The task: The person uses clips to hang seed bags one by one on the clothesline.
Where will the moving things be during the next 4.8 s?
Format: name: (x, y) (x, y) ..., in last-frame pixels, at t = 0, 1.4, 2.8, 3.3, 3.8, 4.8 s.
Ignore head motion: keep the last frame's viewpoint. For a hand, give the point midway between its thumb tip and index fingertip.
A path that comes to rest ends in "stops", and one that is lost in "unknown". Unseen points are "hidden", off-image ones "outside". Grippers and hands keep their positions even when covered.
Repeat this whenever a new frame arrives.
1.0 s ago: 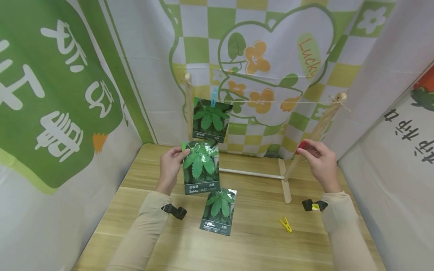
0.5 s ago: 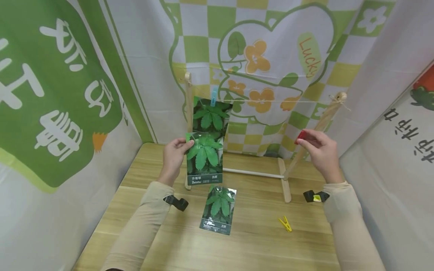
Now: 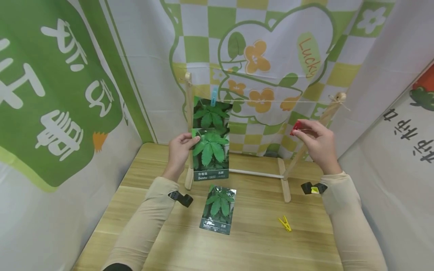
green seed bag: (211, 154) (237, 146) (249, 133) stops
red clip: (297, 127) (274, 98) (257, 101) (256, 103) stops
left hand: (193, 136) (219, 127) (233, 115) (230, 115) (226, 116) (222, 118)
right hand: (287, 127) (267, 97) (250, 95) (248, 99) (249, 101) (254, 112)

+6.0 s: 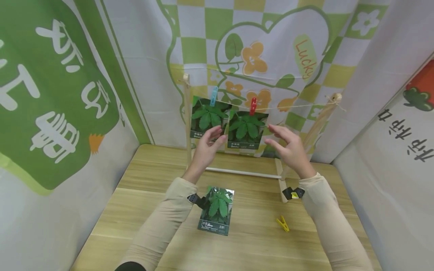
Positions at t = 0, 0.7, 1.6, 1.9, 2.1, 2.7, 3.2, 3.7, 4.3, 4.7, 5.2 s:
left hand: (217, 131) (213, 140) (210, 148) (210, 150) (210, 151) (209, 155) (207, 160) (205, 165) (205, 173) (206, 179) (208, 186)
right hand: (259, 134) (263, 145) (267, 156) (268, 160) (268, 161) (271, 167) (273, 173) (272, 180) (273, 192) (271, 196) (270, 202)

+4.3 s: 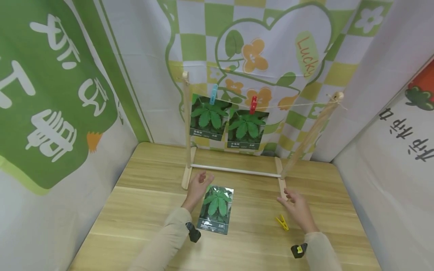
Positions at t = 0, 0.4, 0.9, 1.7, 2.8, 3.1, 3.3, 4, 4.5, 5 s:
left hand: (204, 172) (205, 177) (207, 185) (211, 192) (211, 191) (209, 191) (207, 192) (206, 197) (207, 195) (207, 191)
right hand: (273, 191) (271, 195) (269, 201) (270, 210) (268, 216) (268, 217) (267, 217) (267, 217) (268, 215) (269, 210)

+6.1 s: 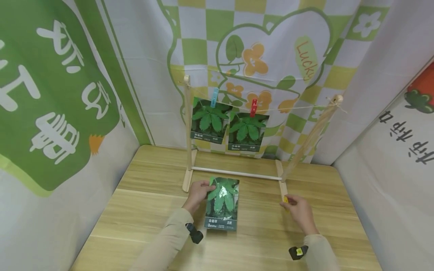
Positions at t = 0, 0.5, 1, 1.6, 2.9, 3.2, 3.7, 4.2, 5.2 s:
green seed bag: (222, 204) (224, 199) (225, 195) (229, 189) (233, 179) (234, 178) (235, 175) (237, 173) (239, 167)
yellow clip: (286, 200) (288, 192) (289, 185) (290, 179) (295, 166) (296, 164) (299, 158) (301, 152) (299, 138)
left hand: (208, 185) (209, 180) (211, 176) (213, 170) (215, 161) (216, 160) (217, 158) (218, 156) (220, 151)
right hand: (276, 198) (278, 190) (279, 183) (280, 177) (285, 166) (286, 163) (288, 156) (291, 151) (289, 138)

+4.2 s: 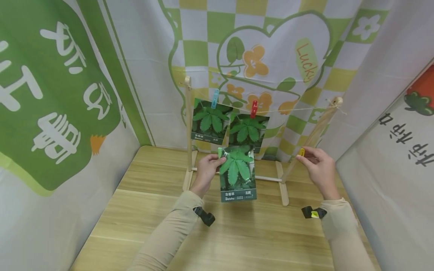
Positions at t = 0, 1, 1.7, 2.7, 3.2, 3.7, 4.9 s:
green seed bag: (237, 174) (240, 168) (243, 164) (250, 156) (257, 153) (265, 150) (290, 140)
yellow clip: (301, 153) (299, 140) (299, 130) (302, 116) (300, 106) (300, 102) (297, 109)
left hand: (218, 157) (221, 152) (224, 148) (231, 141) (236, 138) (245, 136) (269, 126)
right hand: (291, 152) (289, 139) (289, 130) (294, 115) (294, 105) (295, 98) (291, 101)

